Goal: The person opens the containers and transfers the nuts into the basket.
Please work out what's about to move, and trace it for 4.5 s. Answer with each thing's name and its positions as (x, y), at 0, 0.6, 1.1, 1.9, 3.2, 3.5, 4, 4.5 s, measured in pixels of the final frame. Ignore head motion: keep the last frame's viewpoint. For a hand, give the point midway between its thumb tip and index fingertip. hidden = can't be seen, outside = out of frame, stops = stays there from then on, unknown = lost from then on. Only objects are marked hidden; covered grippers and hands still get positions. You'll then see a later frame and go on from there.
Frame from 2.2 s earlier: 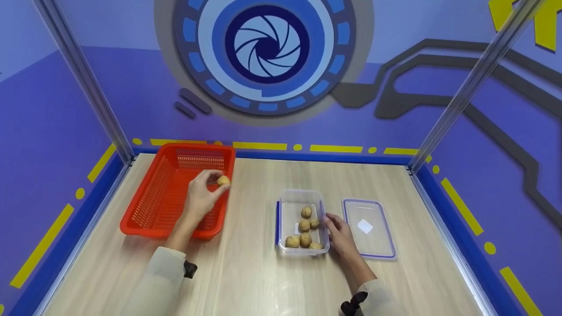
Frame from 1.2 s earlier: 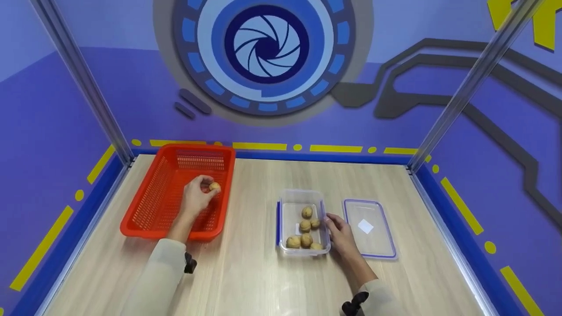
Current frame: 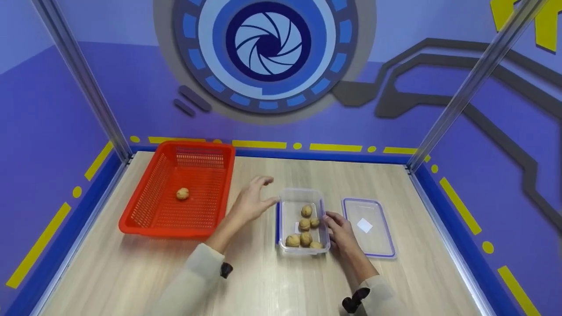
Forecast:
left hand: (280, 191) (309, 204) (314, 209) stops

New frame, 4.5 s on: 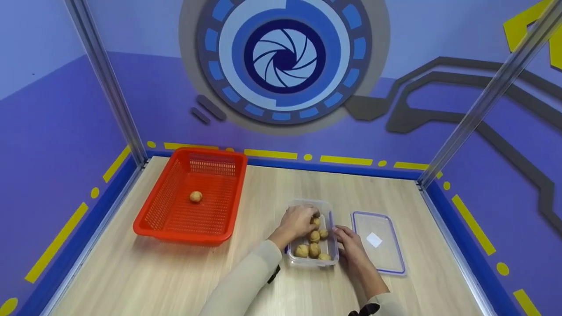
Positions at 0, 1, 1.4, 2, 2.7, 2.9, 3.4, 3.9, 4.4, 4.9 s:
walnut: (315, 221) (319, 215) (314, 208) (272, 199) (227, 185) (224, 185) (223, 191) (223, 195) (226, 205) (226, 205)
left hand: (320, 223) (324, 218) (319, 214) (279, 205) (233, 189) (230, 189) (229, 194) (229, 197) (228, 196) (244, 191)

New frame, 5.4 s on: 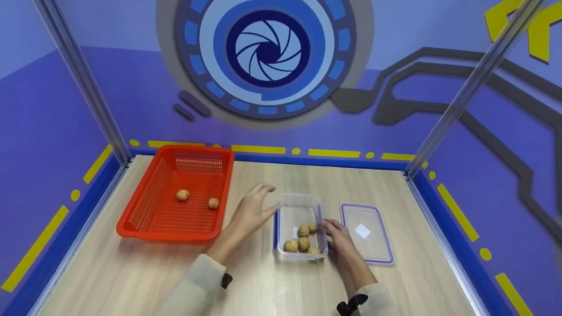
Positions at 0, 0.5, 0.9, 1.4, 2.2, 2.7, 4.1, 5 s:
left hand: (282, 201) (309, 221) (311, 226) stops

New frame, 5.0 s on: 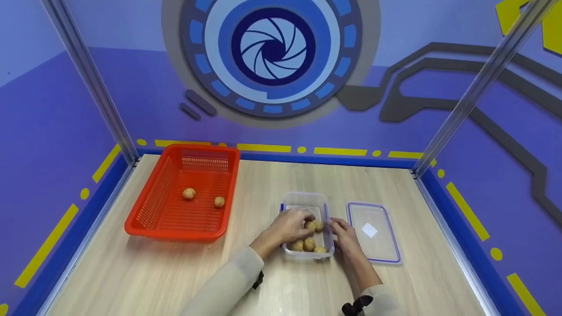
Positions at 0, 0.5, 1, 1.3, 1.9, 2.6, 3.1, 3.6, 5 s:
walnut: (310, 226) (303, 221) (281, 212) (264, 202) (226, 184) (210, 185) (210, 188) (208, 189) (171, 214)
left hand: (316, 228) (309, 225) (288, 215) (271, 205) (232, 186) (215, 187) (214, 189) (213, 191) (265, 194)

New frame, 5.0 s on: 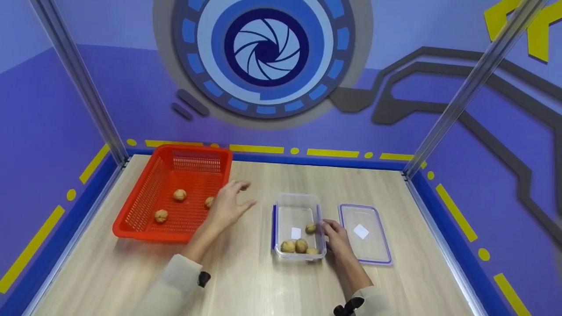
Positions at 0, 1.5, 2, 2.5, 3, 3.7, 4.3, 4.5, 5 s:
small walnut: (311, 228) (311, 228) (311, 228) (312, 229) (312, 229) (307, 226) (275, 214) (260, 209) (226, 198)
left hand: (257, 195) (316, 229) (319, 232) (317, 232) (318, 232) (314, 230) (285, 220) (269, 215) (235, 201)

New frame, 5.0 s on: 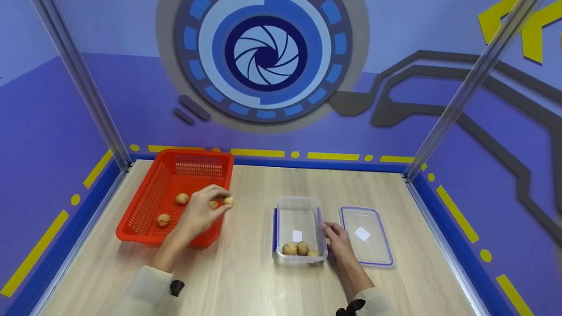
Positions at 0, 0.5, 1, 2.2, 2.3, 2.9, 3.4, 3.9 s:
small walnut: (227, 201) (203, 192) (202, 192) (199, 211) stops
left hand: (236, 204) (210, 193) (207, 194) (208, 192) (211, 193) (260, 195) (293, 219) (301, 239)

